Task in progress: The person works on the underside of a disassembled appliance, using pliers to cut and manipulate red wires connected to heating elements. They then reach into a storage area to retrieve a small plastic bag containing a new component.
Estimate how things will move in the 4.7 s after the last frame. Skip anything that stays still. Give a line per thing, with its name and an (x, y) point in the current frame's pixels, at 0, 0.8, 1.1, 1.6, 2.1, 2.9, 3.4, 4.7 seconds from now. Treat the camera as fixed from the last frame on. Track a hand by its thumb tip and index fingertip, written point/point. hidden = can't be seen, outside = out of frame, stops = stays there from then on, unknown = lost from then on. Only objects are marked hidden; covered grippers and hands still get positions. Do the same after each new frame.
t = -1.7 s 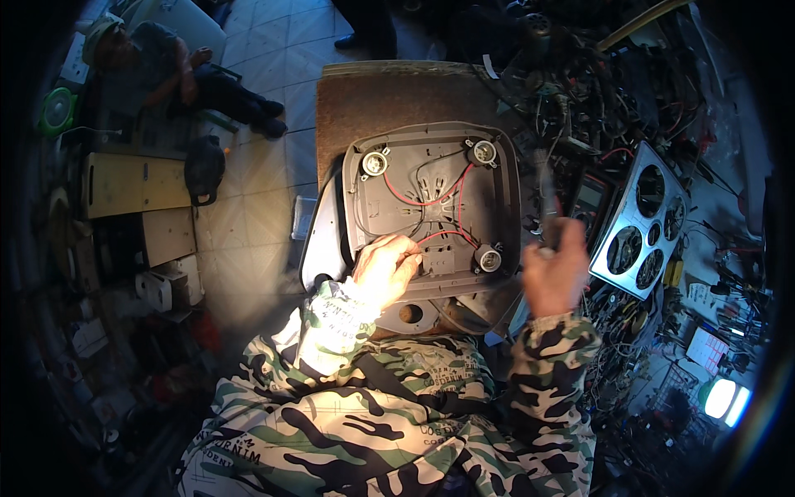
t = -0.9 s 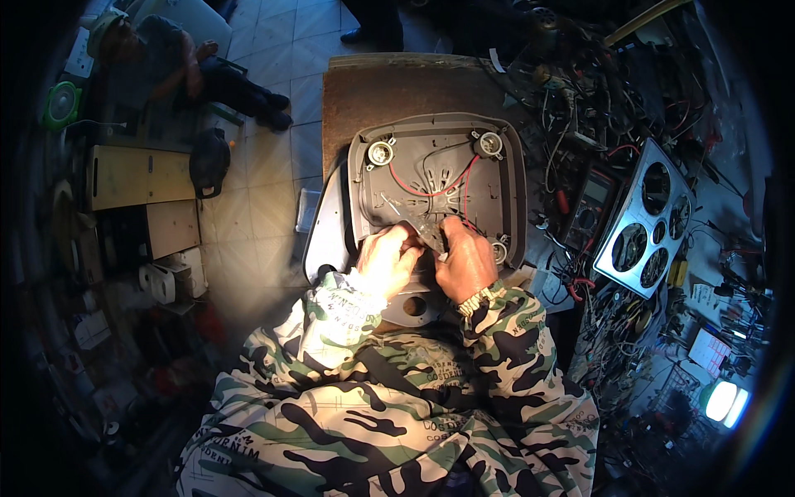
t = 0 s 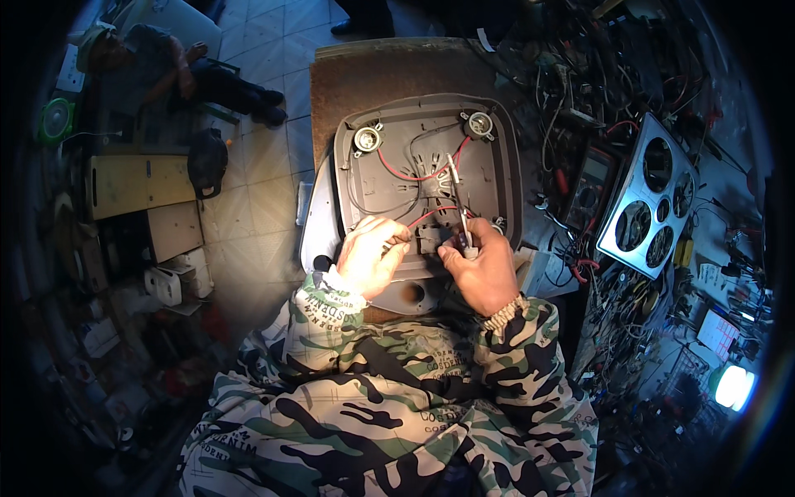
large metal scissors: (463, 220) (464, 311) (485, 280) (418, 228) (413, 229) (415, 227) (423, 220) (437, 282)
left hand: (406, 244)/(404, 233) (406, 244)/(399, 237) (406, 251)/(405, 240) (403, 264)/(406, 259) stops
right hand: (442, 250)/(456, 231) (447, 357)/(445, 330) (470, 305)/(478, 288) (419, 267)/(436, 251) (420, 265)/(436, 252) (418, 260)/(429, 247) (410, 256)/(430, 244) (436, 317)/(463, 303)

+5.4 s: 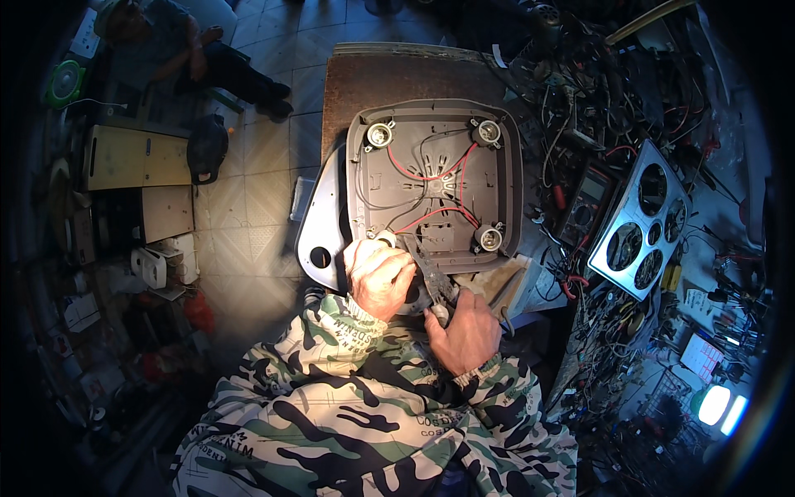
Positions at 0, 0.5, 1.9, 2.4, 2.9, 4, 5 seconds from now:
large metal scissors: (434, 281) (432, 280) (592, 229) (554, 232) (544, 235) stops
left hand: (409, 266)/(408, 258) (410, 267)/(408, 260) (414, 262)/(412, 256) (394, 243)/(395, 223) (416, 237)/(414, 226) (360, 190)/(348, 178) (374, 220)/(370, 204)
right hand: (430, 316)/(459, 300) (427, 313)/(459, 295) (556, 247)/(573, 241) (543, 264)/(568, 246) (532, 267)/(557, 248) (530, 266)/(552, 248) (528, 265)/(550, 248)

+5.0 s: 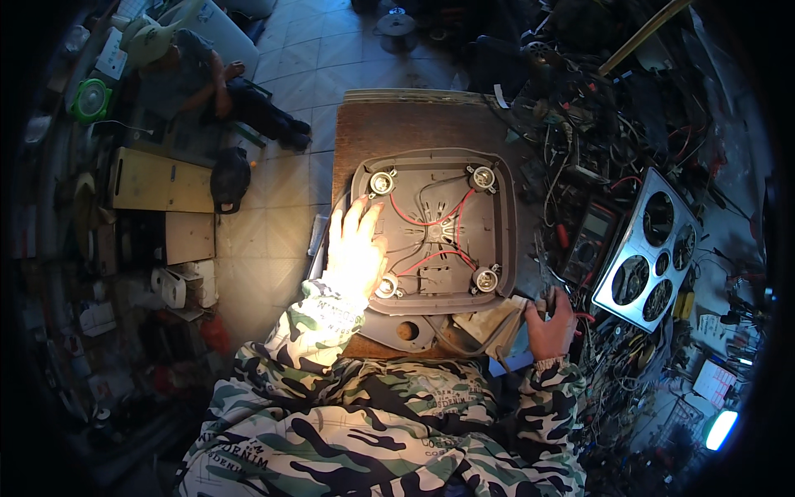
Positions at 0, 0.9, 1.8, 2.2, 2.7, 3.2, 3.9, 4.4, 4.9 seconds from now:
large metal scissors: (545, 277) (545, 290) (537, 317) (546, 302) (544, 303) (550, 305) (551, 295) (561, 294) (561, 264)
left hand: (382, 260)/(378, 245) (413, 297)/(418, 286) (418, 291)/(422, 281) (416, 283)/(419, 271) (416, 274)/(418, 261) (414, 286)/(413, 271) (394, 241)/(395, 235) (389, 241)/(390, 236) (361, 262)/(362, 254)
right hand: (529, 304)/(553, 287) (529, 313)/(553, 296) (525, 294)/(532, 288) (522, 289)/(529, 287) (520, 293)/(528, 286) (524, 302)/(535, 291) (523, 311)/(538, 296) (536, 311)/(553, 295) (545, 288)/(560, 276)

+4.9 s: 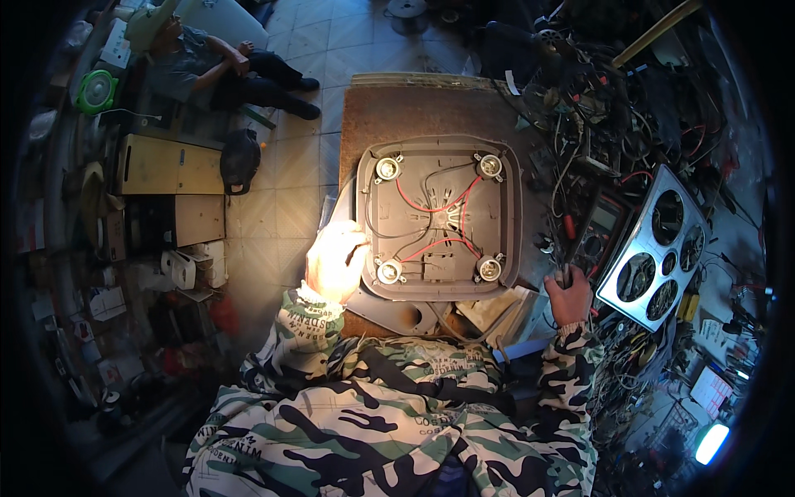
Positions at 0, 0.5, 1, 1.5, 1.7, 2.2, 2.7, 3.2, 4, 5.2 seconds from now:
large metal scissors: (559, 257) (544, 237) (532, 235) (536, 250) stops
left hand: (362, 245)/(363, 238) (418, 284)/(414, 267) (414, 278)/(412, 268) (409, 270)/(407, 263) (416, 271)/(415, 254) (417, 265)/(418, 255) (420, 267)/(418, 259) stops
right hand: (548, 278)/(563, 266) (534, 259)/(553, 251) (525, 251)/(547, 239) (524, 250)/(551, 231) (539, 251)/(559, 239) (436, 274)/(444, 249) (434, 268)/(437, 263) (436, 271)/(443, 259) (434, 261)/(439, 267) (435, 261)/(435, 270)

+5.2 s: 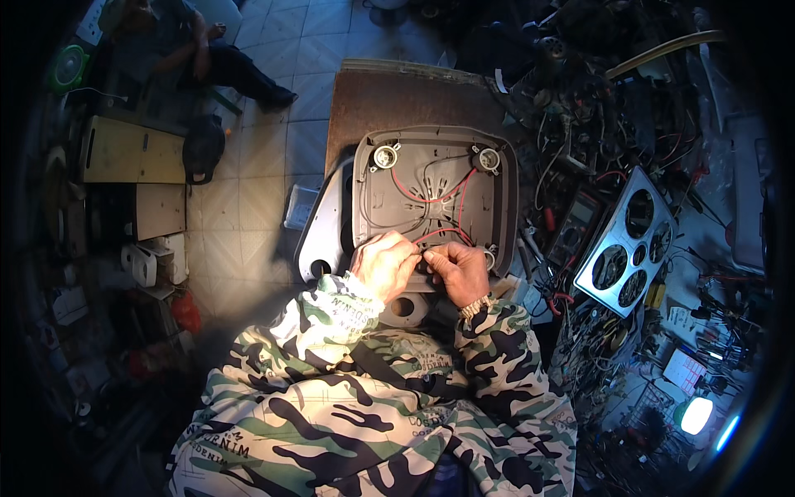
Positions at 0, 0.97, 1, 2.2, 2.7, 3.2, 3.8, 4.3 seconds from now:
left hand: (415, 258)/(414, 252) (416, 258)/(414, 251) (416, 258)/(413, 250) (411, 264)/(410, 251) (410, 272)/(407, 259) (410, 276)/(409, 264) (410, 274)/(407, 262) (409, 263)/(405, 253)
right hand: (428, 252)/(427, 261) (431, 241)/(440, 261) (431, 240)/(440, 260) (465, 239)/(469, 225) (473, 253)/(468, 247) (469, 264)/(464, 258) (465, 267)/(458, 259) (466, 265)/(456, 256)

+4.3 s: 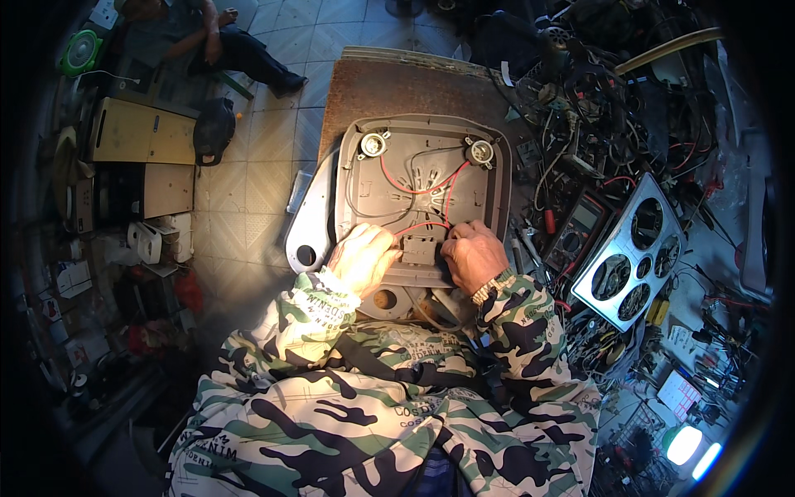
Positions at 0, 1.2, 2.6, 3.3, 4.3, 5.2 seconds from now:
brown square appliance housing with four sockets and red wires: (424, 199) (424, 199) (423, 197) (439, 196) (441, 210) (441, 210)
left hand: (395, 255)/(391, 245) (350, 248)/(351, 236) (390, 260)/(396, 253) (385, 254)/(392, 247) (440, 355)/(448, 344) (454, 353)/(463, 345)
right hand: (455, 262)/(446, 251) (421, 254)/(421, 245) (405, 262)/(409, 256) (391, 289)/(397, 283) (511, 356)/(513, 355) (534, 384)/(530, 393)

